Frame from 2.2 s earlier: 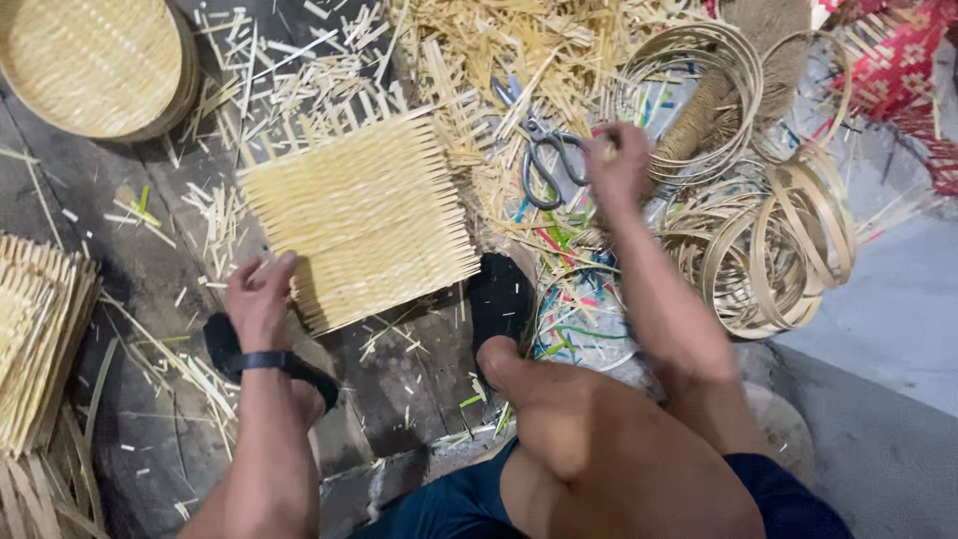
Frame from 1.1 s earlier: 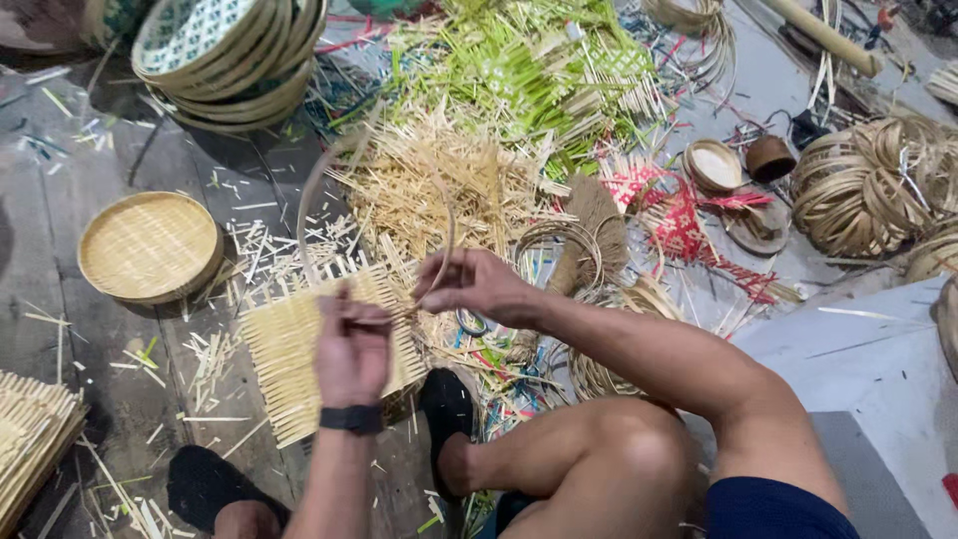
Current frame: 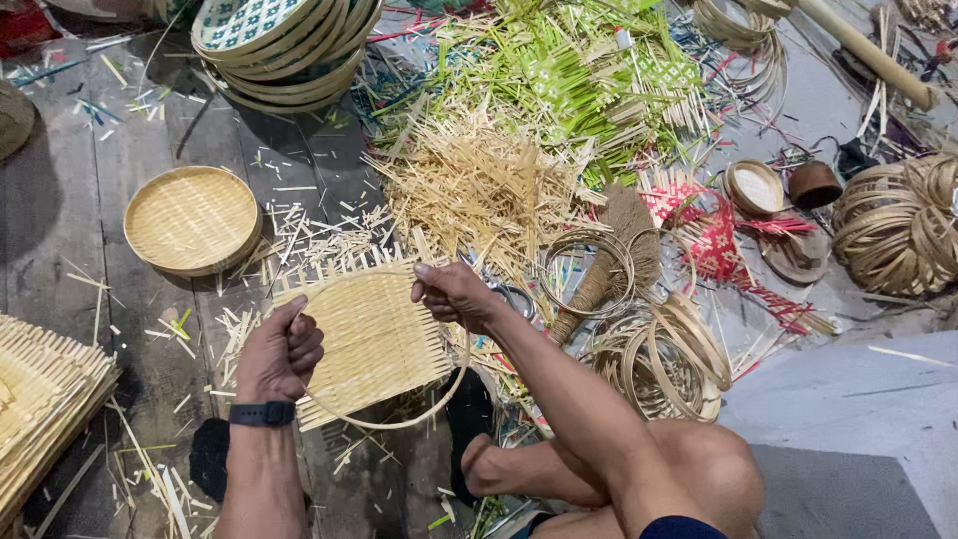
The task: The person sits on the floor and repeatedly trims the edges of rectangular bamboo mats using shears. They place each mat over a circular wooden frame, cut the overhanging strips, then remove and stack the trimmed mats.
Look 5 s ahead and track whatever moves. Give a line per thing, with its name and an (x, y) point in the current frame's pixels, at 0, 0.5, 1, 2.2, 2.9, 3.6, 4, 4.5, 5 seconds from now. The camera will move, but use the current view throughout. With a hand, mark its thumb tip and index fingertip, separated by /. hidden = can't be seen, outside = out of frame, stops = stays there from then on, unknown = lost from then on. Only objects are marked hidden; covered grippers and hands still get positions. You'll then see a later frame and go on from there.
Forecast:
thin bamboo hoop: (377, 347) (385, 362) (368, 333) (361, 335) (363, 333) (362, 333) (365, 336) (362, 348) (365, 336)
left hand: (301, 294)/(290, 328) (317, 301)/(307, 332) (279, 313)/(292, 334) (297, 360)/(292, 336) (302, 348)/(293, 341) (301, 350)/(295, 346) (302, 352)/(302, 362) (303, 363)/(296, 380) (308, 344)/(271, 343)
right hand: (420, 266)/(419, 299) (410, 278)/(414, 310) (425, 255)/(413, 280) (412, 312)/(412, 301) (413, 310)/(414, 301) (414, 311)/(415, 307) (421, 314)/(426, 315) (428, 322)/(428, 323) (417, 302)/(440, 277)

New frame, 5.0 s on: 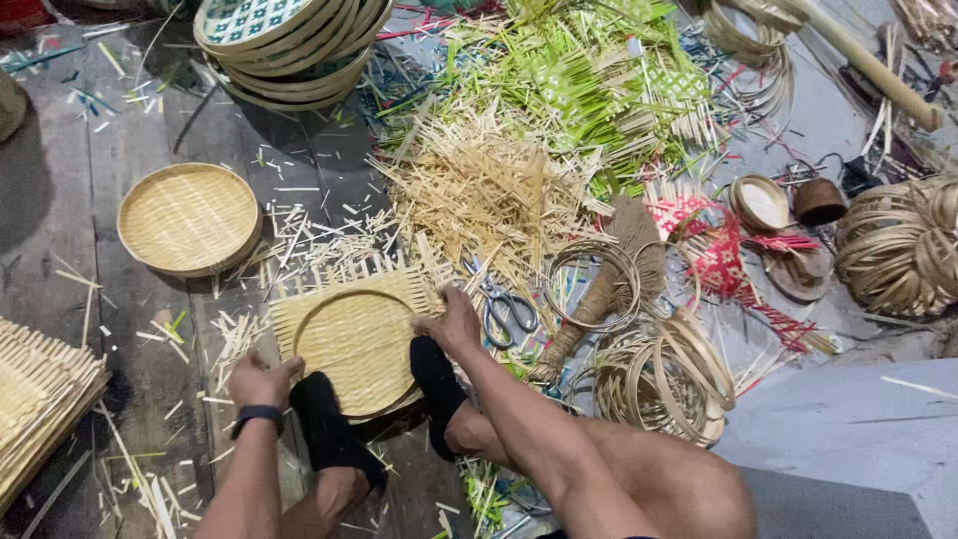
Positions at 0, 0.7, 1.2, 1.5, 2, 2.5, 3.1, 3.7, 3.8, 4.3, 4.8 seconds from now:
woven bamboo mat: (356, 344) (371, 335) (368, 335) (365, 333) (365, 338) (362, 353) (357, 362) (359, 366) (360, 364) (347, 347) (368, 364)
left hand: (297, 361)/(258, 359) (347, 297)/(345, 295) (346, 292)/(342, 290) (345, 293)/(342, 288) (345, 294)/(342, 285) (348, 290)/(351, 290) (345, 305)/(340, 320) (324, 307)/(319, 331) (324, 309)/(320, 332) (346, 322)/(322, 311) (363, 420)/(351, 393)
right hand: (412, 320)/(437, 295) (347, 422)/(340, 363) (348, 418)/(340, 365) (347, 419)/(340, 366) (342, 414)/(333, 365) (368, 289)/(371, 287) (376, 297)/(383, 312) (385, 294)/(395, 317) (386, 297)/(395, 320) (476, 275)/(475, 277) (490, 330)/(498, 321)

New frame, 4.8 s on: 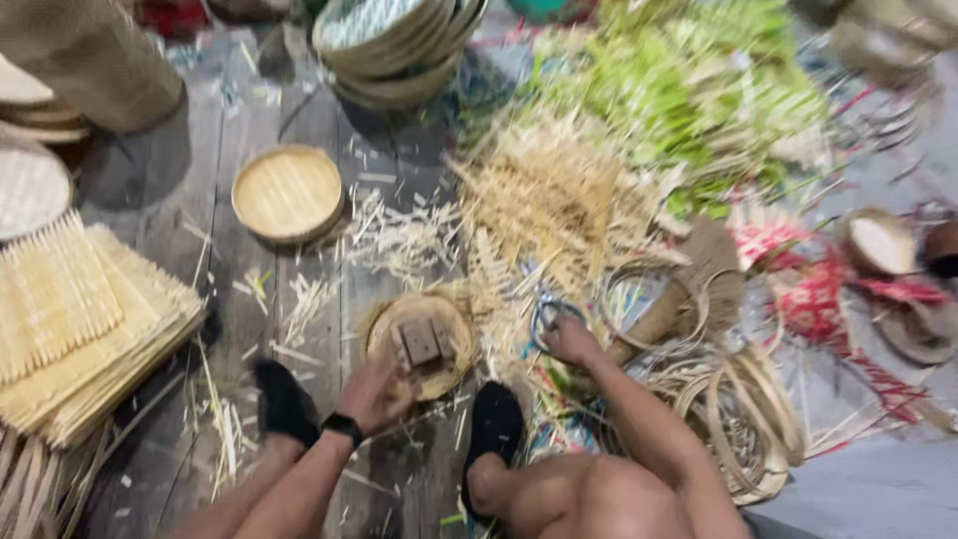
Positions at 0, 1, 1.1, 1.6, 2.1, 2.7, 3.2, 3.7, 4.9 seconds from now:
woven bamboo mat: (419, 344) (436, 332) (437, 342) (436, 345) (442, 349) stops
thin bamboo hoop: (419, 344) (436, 332) (437, 342) (436, 345) (442, 349) stops
round wooden form with handle: (421, 343) (441, 331) (441, 343) (440, 346) (446, 350) (447, 354) stops
metal shears: (548, 314) (562, 367) (550, 370) (510, 338) (514, 333) (496, 325) (499, 323) (505, 327) (491, 326)
left hand: (407, 395)/(401, 369) (463, 354)/(424, 299) (464, 363)/(434, 304) (474, 359)/(429, 313) (472, 380)/(451, 321) (458, 399)/(463, 331) (477, 364)/(440, 319) (467, 386)/(459, 326) (448, 397)/(448, 327)
right hand: (545, 334)/(555, 327) (548, 389)/(563, 398) (543, 384)/(561, 385) (531, 359)/(540, 342) (527, 348)/(545, 329) (520, 335)/(527, 322) (519, 334)/(529, 321) (524, 333)/(533, 321) (513, 339)/(525, 319)

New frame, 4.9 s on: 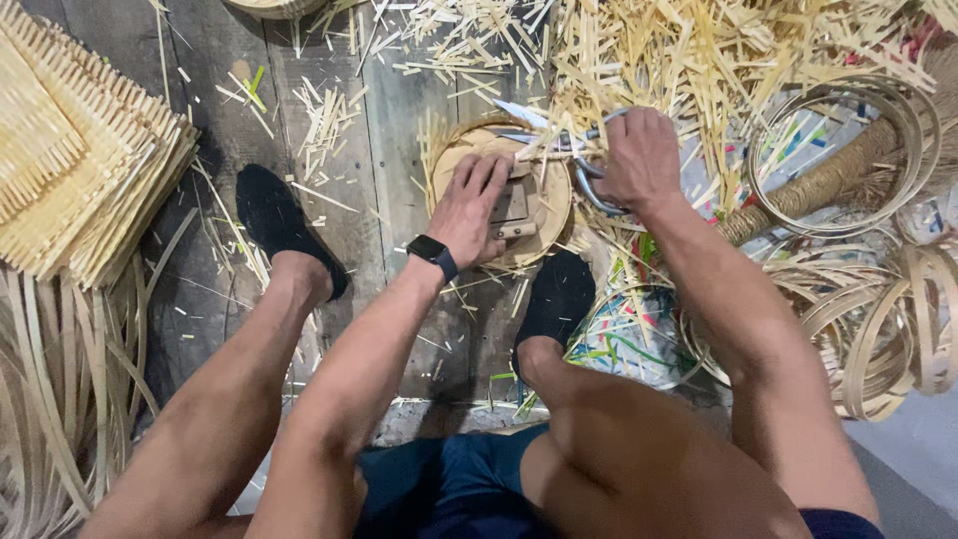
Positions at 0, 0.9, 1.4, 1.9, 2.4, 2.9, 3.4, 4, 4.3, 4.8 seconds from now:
woven bamboo mat: (498, 195) (491, 196) (487, 198) (482, 204) (487, 214) (481, 217) (480, 218) (499, 225) stops
thin bamboo hoop: (498, 195) (491, 196) (487, 198) (482, 204) (487, 214) (481, 217) (480, 218) (499, 225) stops
round wooden form with handle: (504, 201) (494, 198) (490, 201) (484, 205) (489, 214) (483, 218) (483, 220) (498, 228) (495, 228) (493, 221)
metal shears: (572, 144) (571, 149) (588, 156) (596, 144) (558, 158) (562, 160) (627, 118) (652, 120) stops
left hand: (500, 246)/(507, 157) (501, 231)/(513, 150) (521, 240)/(519, 168) (526, 242)/(490, 161) (515, 269)/(502, 187) (487, 280)/(520, 206) (505, 258)/(513, 184) (515, 175)/(501, 153) (505, 163)/(492, 140) (442, 198)/(427, 190)
right hand: (601, 165)/(625, 137) (593, 168)/(617, 142) (615, 172)/(630, 148) (606, 167)/(629, 149) (583, 175)/(608, 151) (591, 177)/(608, 151) (640, 152)/(671, 134) (541, 197)/(550, 198) (540, 199)/(552, 190) (556, 221)/(562, 219)

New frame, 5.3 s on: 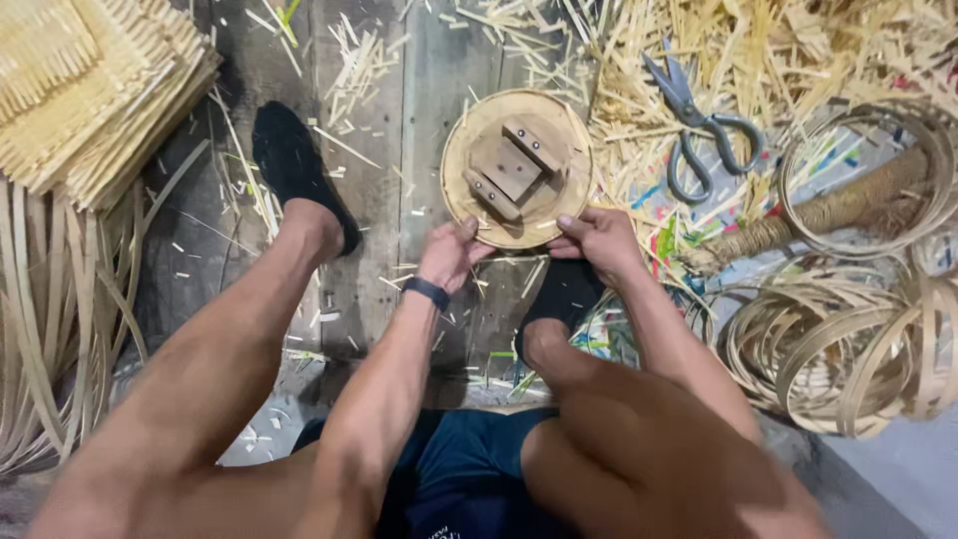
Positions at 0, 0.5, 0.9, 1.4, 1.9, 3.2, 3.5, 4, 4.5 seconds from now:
woven bamboo mat: (516, 169) (516, 155) (530, 149) (521, 160) (468, 150) outside outside stops
thin bamboo hoop: (516, 169) (516, 155) (530, 149) (521, 160) (468, 150) outside outside stops
round wooden form with handle: (516, 169) (520, 161) (547, 173) (548, 180) (689, 171) (673, 154) (641, 128) (502, 146) (509, 150)
left hand: (469, 218)/(481, 214) (464, 200)/(468, 194) (514, 165)/(492, 128) (485, 123)/(491, 126) (445, 127)/(413, 100) outside (450, 51)/(431, 0) (438, 115)/(445, 125) outside
right hand: (563, 219)/(556, 220) (565, 203)/(566, 204) (522, 217)/(588, 154) (526, 227)/(586, 160) (652, 194)/(735, 141) (644, 173)/(718, 123) (684, 137)/(699, 95) (561, 148)/(556, 142) outside

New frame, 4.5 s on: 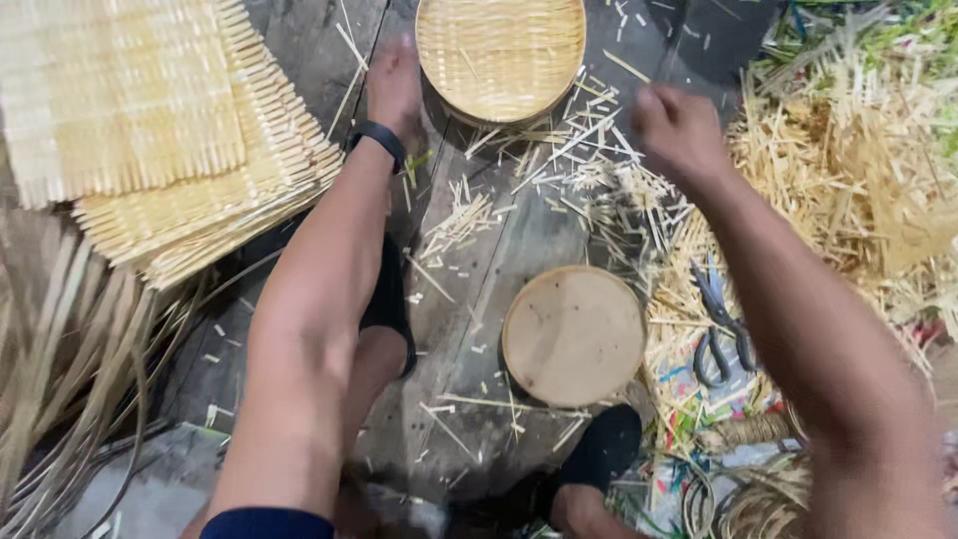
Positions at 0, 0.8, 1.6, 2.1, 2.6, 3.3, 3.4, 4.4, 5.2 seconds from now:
woven bamboo mat: (500, 45) (514, 59) (481, 62) (481, 62) (481, 62) (481, 62) (481, 62) (481, 62) hidden
thin bamboo hoop: (500, 45) (514, 59) (481, 62) (481, 62) (481, 62) (481, 62) (481, 62) (481, 62) hidden
woven bamboo mat: (117, 90) (117, 90) (117, 90) (79, 104) (61, 210) (312, 240) (293, 222) hidden (549, 341)
left hand: (406, 39)/(418, 42) (435, 42)/(430, 52) (462, 119)/(453, 141) (224, 146)/(139, 116) outside (274, 312)/(289, 277) (287, 312)/(287, 299) (114, 300)/(120, 301) (474, 333)/(467, 317)
right hand: (638, 101)/(637, 115) (591, 52)/(588, 55) (472, 235)/(476, 245) (724, 445)/(723, 435) (692, 453)/(688, 442) (643, 481)/(637, 470) (639, 481)/(634, 469) (663, 468)/(651, 466) (611, 386)/(616, 382)

